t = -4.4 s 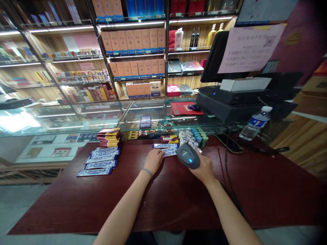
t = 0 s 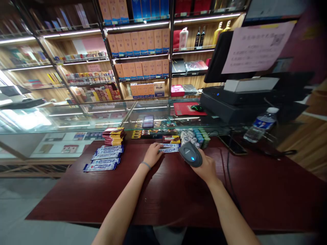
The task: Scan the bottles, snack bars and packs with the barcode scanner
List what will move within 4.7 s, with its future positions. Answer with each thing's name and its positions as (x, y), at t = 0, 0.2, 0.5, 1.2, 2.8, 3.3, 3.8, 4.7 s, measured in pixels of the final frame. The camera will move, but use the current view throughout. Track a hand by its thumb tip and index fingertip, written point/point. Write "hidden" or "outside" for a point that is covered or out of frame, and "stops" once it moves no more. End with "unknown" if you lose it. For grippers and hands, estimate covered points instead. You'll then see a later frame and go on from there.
blue and white snack bar: (169, 150) (169, 150) (170, 152) (159, 144) (103, 159) (106, 161) hidden hidden
left hand: (162, 152)/(164, 146) (166, 154)/(166, 149) (166, 154)/(166, 152) (158, 145)/(160, 147) (99, 164)/(103, 157) (98, 165)/(105, 158) (119, 155)/(123, 148) (168, 150)/(170, 146)

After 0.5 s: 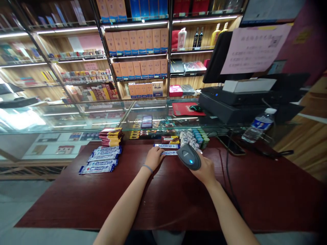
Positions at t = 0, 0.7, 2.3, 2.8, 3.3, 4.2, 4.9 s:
blue and white snack bar: (169, 153) (158, 144) (100, 161) (104, 162) hidden hidden hidden
blue and white snack bar: (167, 146) (167, 146) (167, 146) (167, 146) (167, 146) (168, 146) (151, 144)
left hand: (165, 155)/(165, 153) (157, 145)/(159, 148) (96, 166)/(100, 158) (94, 167)/(102, 159) (117, 156)/(121, 149) (167, 150)/(169, 146) (150, 142)/(152, 143)

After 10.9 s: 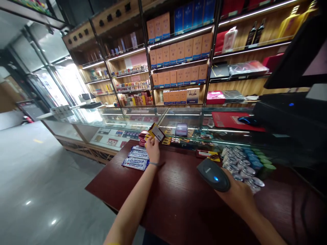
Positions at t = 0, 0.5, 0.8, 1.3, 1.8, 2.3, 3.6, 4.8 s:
black barcode scanner: (214, 176) (214, 176) (216, 176) (232, 169) (258, 166) (261, 167) (208, 179) (220, 174)
red and yellow snack pack: (156, 133) (148, 135) (148, 134) (148, 133) (148, 133) (148, 133) (148, 133) hidden
red and yellow snack pack: (208, 155) (208, 155) (208, 155) (208, 155) (210, 155) (210, 159) (168, 146) (149, 132)
left hand: (157, 138)/(155, 137) (144, 136)/(148, 135) (149, 139)/(150, 133) (158, 141)/(160, 134) (211, 163)/(214, 154) (215, 164)/(215, 161) (165, 148)/(164, 149) (148, 135)/(153, 132)
right hand: (216, 180)/(215, 171) (217, 180)/(216, 171) (218, 180)/(218, 171) (230, 174)/(235, 165) (252, 173)/(256, 163) (256, 173)/(260, 164) (212, 185)/(209, 177) (221, 180)/(219, 170)

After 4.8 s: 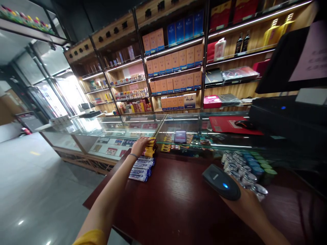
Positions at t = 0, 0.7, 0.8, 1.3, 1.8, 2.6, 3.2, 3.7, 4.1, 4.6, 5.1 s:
black barcode scanner: (222, 182) (238, 177) (254, 175) (324, 180) (321, 179) (213, 191) (216, 189) (220, 188) (220, 188) (224, 188) (251, 180)
small silver-capped bottle: (236, 191) (236, 191) (236, 191) (237, 187) (234, 186) (174, 159) (168, 157) (162, 152) (165, 151) stops
left hand: (147, 143)/(152, 141) (161, 148)/(160, 140) (171, 151)/(170, 143) (248, 198)/(232, 173) (244, 196)/(232, 177) (171, 157)/(171, 154) (170, 158)/(166, 152) (164, 154)/(160, 150) (167, 153)/(163, 149) (168, 152)/(163, 147) (177, 159)/(168, 150)
right hand: (223, 188)/(220, 177) (233, 185)/(235, 171) (244, 182)/(248, 176) (296, 181)/(302, 187) (296, 183)/(302, 184) (221, 199)/(213, 183) (222, 197)/(216, 182) (226, 195)/(219, 182) (225, 195)/(219, 180) (228, 196)/(221, 178) (244, 187)/(246, 172)

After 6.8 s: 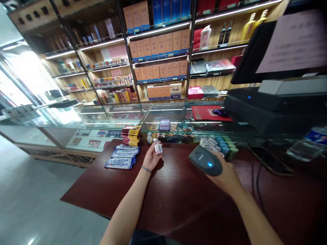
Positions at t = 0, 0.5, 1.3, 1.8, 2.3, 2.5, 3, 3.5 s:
black barcode scanner: (205, 161) (189, 171) (197, 166) (199, 166) (200, 165) (201, 164) (219, 156) (261, 152)
small silver-capped bottle: (158, 146) (154, 147) (157, 140) (156, 138) stops
left hand: (154, 145)/(157, 141) (151, 145)/(154, 141) (160, 143)/(156, 139) (159, 142)/(156, 138) (156, 142)/(152, 137) (156, 141)/(152, 136) (162, 141)/(157, 136) (209, 162)/(201, 147)
right hand: (206, 167)/(207, 152) (198, 176)/(192, 170) (202, 169)/(198, 162) (204, 170)/(198, 160) (203, 172)/(198, 159) (204, 170)/(200, 159) (214, 162)/(218, 151) (247, 155)/(251, 153)

